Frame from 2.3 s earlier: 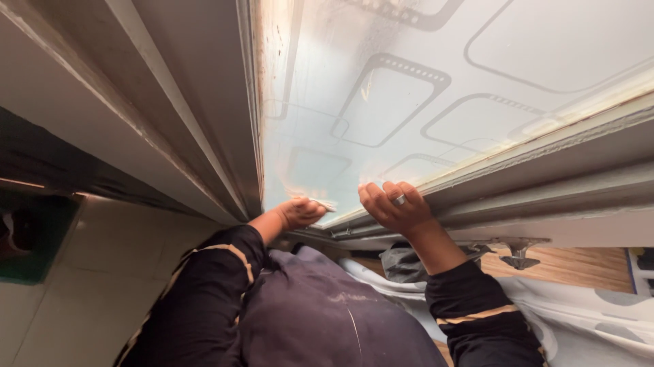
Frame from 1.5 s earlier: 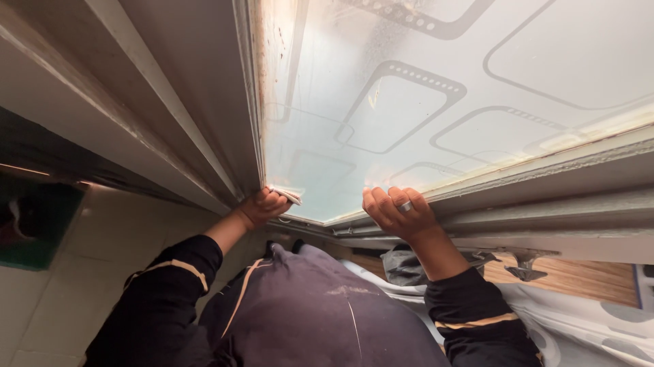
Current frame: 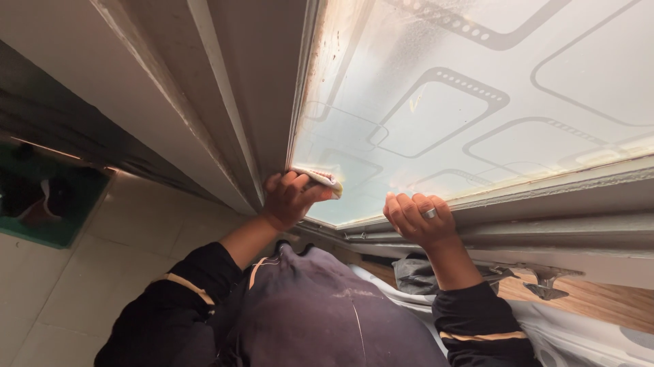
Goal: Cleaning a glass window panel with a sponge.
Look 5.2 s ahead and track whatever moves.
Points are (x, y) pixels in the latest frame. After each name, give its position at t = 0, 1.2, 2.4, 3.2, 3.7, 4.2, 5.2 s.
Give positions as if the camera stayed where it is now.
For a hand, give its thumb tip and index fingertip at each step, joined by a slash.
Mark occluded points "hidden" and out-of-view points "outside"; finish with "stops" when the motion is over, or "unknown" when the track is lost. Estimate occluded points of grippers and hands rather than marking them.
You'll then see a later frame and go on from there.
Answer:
yellow and orange sponge with white edges: (319, 179) (424, 162) (407, 115) (373, 81) (391, 173) (435, 106) (487, 180)
left hand: (330, 196)/(327, 189) (434, 180)/(436, 161) (422, 142)/(422, 121) (385, 116)/(387, 88) (400, 187)/(402, 168) (446, 134)/(445, 112) (471, 195)/(492, 187)
right hand: (390, 198)/(392, 197) (446, 203)/(459, 200) (451, 218)/(461, 210) (447, 221)/(454, 215) (445, 222)/(453, 214) (444, 223)/(452, 216) (449, 226)/(454, 221)

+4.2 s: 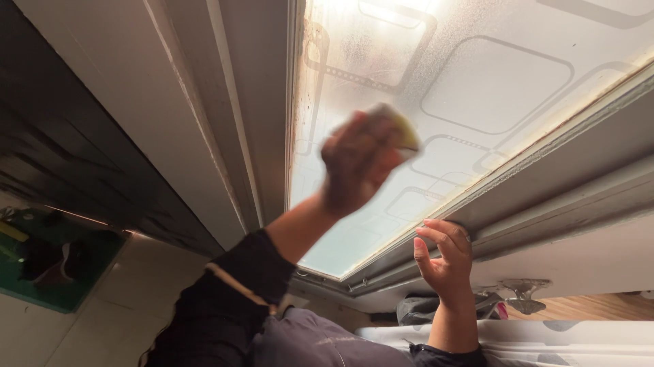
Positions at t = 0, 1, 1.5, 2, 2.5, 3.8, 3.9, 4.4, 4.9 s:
yellow and orange sponge with white edges: (388, 137) (440, 194) (362, 180) (366, 221) (345, 175) (295, 190) (298, 170) (298, 205) (345, 188)
left hand: (401, 158)/(395, 140) (431, 209)/(444, 199) (363, 192)/(369, 182) (374, 232)/(378, 219) (357, 192)/(354, 178) (304, 202)/(297, 189) (308, 186)/(301, 172) (309, 216)/(307, 206) (350, 205)/(353, 193)
right hand: (416, 238)/(421, 231) (420, 240)/(424, 234) (422, 240)/(425, 234) (419, 243)/(421, 239) (417, 247)/(417, 242) (409, 248)/(410, 238) (411, 247)/(411, 237) (413, 248)/(413, 238) (389, 232)/(391, 221)

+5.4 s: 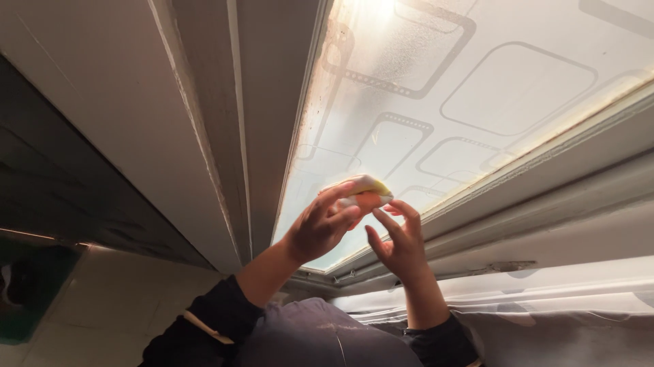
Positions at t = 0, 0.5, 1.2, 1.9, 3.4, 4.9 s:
yellow and orange sponge with white edges: (366, 194) (376, 188) (348, 163) (327, 169) (389, 212) (383, 175)
left hand: (357, 216)/(358, 212) (364, 205)/(348, 186) (322, 196)/(321, 184) (295, 220)/(296, 200) (334, 228)/(337, 207) (313, 223)/(314, 209)
right hand: (367, 227)/(377, 209) (369, 205)/(376, 194) (330, 191)/(337, 166) (316, 191)/(316, 172) (386, 226)/(383, 217) (375, 186)/(383, 171)

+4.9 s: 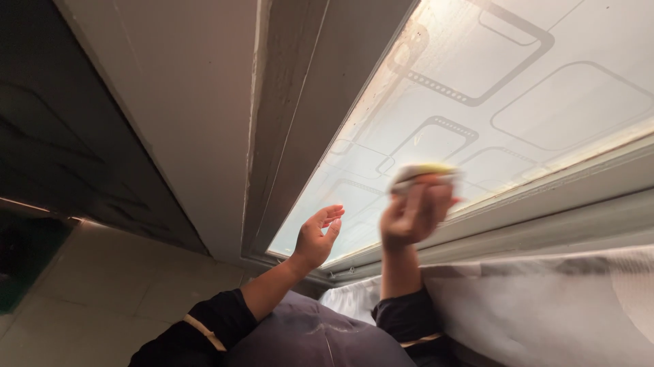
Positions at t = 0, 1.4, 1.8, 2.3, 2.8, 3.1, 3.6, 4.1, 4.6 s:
yellow and orange sponge with white edges: (425, 180) (376, 210) (387, 204) (415, 197) (437, 193) (406, 220) (487, 214) (485, 210) (456, 224)
left hand: (339, 221)/(341, 206) (371, 224)/(367, 216) (381, 219)/(375, 213) (399, 211)/(393, 202) (415, 212)/(430, 198) (388, 243)/(402, 222) (453, 250)/(479, 219) (457, 242)/(484, 218) (437, 252)/(458, 232)
right hand: (414, 191)/(427, 177) (382, 226)/(371, 215) (387, 223)/(380, 212) (390, 224)/(404, 206) (405, 217)/(421, 202) (394, 239)/(398, 222) (448, 239)/(473, 228) (442, 235)/(475, 223) (427, 251)/(452, 234)

